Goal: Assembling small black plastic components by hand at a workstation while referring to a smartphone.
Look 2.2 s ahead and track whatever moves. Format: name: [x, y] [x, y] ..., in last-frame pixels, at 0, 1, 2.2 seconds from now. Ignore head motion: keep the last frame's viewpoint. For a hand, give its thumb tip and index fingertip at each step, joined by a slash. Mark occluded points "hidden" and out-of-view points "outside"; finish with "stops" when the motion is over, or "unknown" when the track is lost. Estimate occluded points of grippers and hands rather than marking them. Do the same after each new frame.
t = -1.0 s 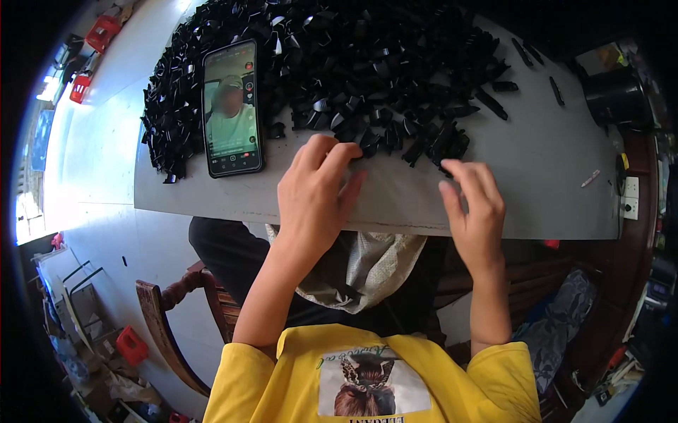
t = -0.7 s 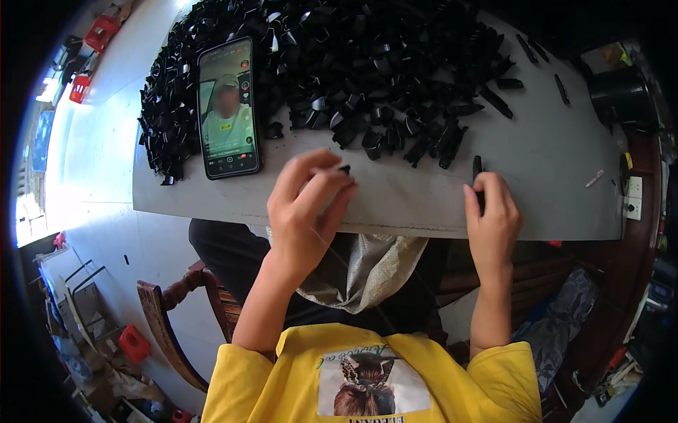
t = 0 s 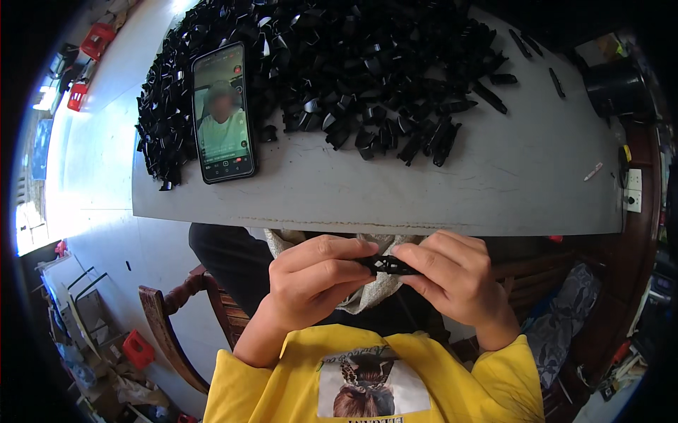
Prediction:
long black plastic clip: [435, 136] [444, 179] hidden
long black plastic clip: [446, 144] [450, 205] hidden
left hand: [372, 286]/[363, 269] [361, 177]/[364, 163] [397, 298]/[419, 305]
right hand: [401, 279]/[401, 254] [462, 187]/[453, 172] [375, 310]/[369, 297]

